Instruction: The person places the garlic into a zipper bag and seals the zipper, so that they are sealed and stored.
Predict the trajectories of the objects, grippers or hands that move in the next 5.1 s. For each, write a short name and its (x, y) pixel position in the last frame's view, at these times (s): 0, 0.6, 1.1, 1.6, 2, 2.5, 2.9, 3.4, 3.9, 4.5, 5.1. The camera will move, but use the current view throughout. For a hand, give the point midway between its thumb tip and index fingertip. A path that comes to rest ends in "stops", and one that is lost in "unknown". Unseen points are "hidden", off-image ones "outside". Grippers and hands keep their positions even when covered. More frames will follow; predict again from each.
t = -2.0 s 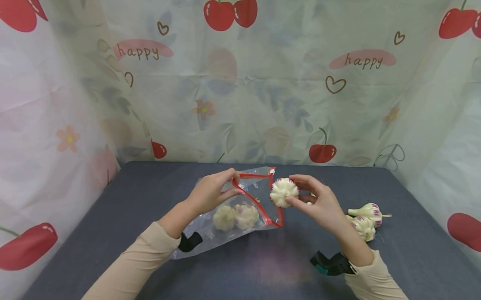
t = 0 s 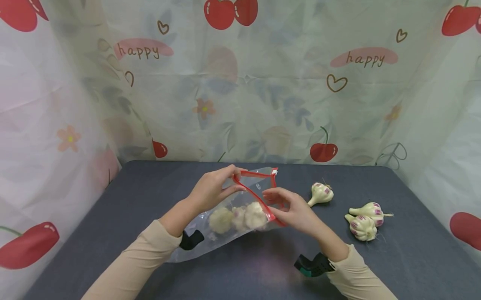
right hand: (263, 200) (258, 206) (272, 197) (286, 189) (295, 184) (305, 180) (315, 177) (322, 178) (321, 182) (319, 186) (319, 186)

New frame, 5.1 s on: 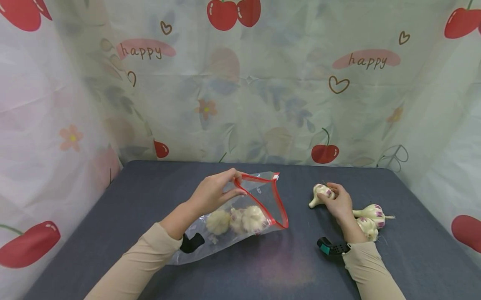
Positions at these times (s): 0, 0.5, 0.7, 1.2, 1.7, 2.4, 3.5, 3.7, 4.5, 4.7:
white and purple garlic bulb: (323, 194) (323, 191) (323, 190) (322, 187) (321, 185) (320, 182) (309, 182) (306, 182) (301, 185) (296, 187)
right hand: (320, 187) (320, 184) (320, 183) (319, 180) (319, 179) (318, 175) (308, 174) (307, 175) (300, 178) (296, 180)

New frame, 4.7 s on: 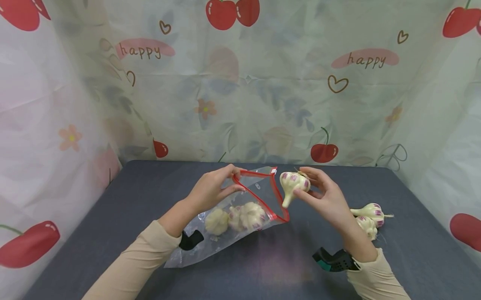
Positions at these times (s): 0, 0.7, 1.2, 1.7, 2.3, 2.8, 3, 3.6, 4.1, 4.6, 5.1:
white and purple garlic bulb: (253, 216) (252, 216) (252, 216) (252, 216) (251, 216) (243, 220) (239, 220) (236, 221) (236, 220) (237, 218) (239, 215)
white and purple garlic bulb: (294, 184) (284, 189) (278, 191) (274, 195) (267, 200) (261, 203) (259, 205) (254, 210) (260, 214) (262, 213) (264, 207)
left hand: (241, 185) (241, 185) (242, 185) (242, 185) (243, 185) (243, 184) (244, 183) (243, 181) (243, 181) (242, 179) (237, 171)
right hand: (296, 179) (286, 184) (280, 187) (275, 190) (268, 194) (264, 197) (262, 199) (262, 200) (271, 196) (284, 192) (293, 190)

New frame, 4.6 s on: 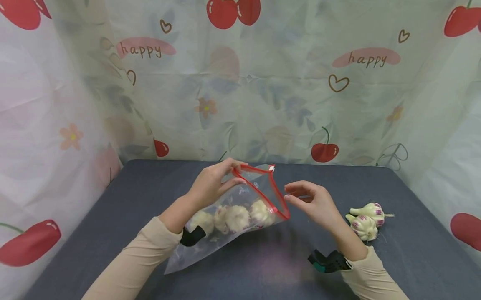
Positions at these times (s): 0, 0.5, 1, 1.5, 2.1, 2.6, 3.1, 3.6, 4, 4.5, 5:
white and purple garlic bulb: (364, 227) (364, 227) (364, 227) (364, 227) (364, 227) (364, 227) (361, 228) (357, 223) (355, 217) (351, 212) (345, 204)
left hand: (242, 178) (238, 170) stops
right hand: (284, 192) (293, 190) (306, 188) (332, 189) (348, 201) (353, 212) (349, 218) (346, 215) (343, 210) (340, 203) (336, 195)

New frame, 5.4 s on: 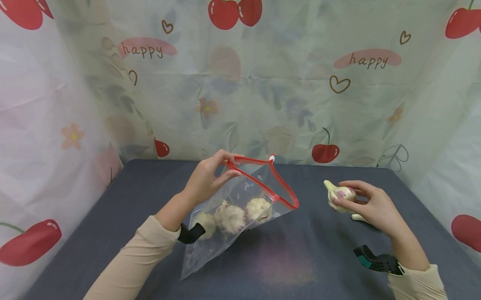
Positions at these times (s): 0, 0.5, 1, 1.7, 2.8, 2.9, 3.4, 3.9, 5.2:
white and purple garlic bulb: (342, 198) (335, 188) (328, 184) (319, 179) (306, 175) (303, 175) (294, 177) (285, 179) (270, 185)
right hand: (334, 191) (329, 182) (324, 178) (317, 174) (304, 172) (303, 172) (295, 174) (286, 177) (272, 181)

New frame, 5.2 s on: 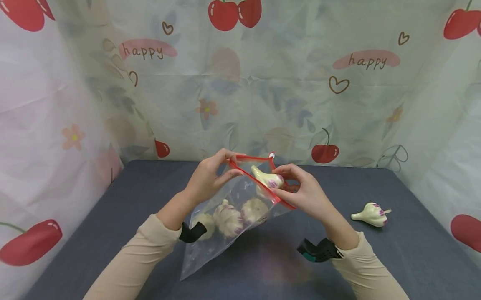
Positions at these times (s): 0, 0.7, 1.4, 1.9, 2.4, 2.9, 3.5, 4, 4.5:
white and purple garlic bulb: (230, 222) (218, 229) (215, 236) stops
white and purple garlic bulb: (255, 210) (240, 215) (232, 217) stops
white and purple garlic bulb: (269, 184) (256, 204) (253, 212) stops
right hand: (271, 181) (265, 183) (278, 183) (295, 180) (307, 180) (324, 180) (352, 182) (368, 191) (368, 198)

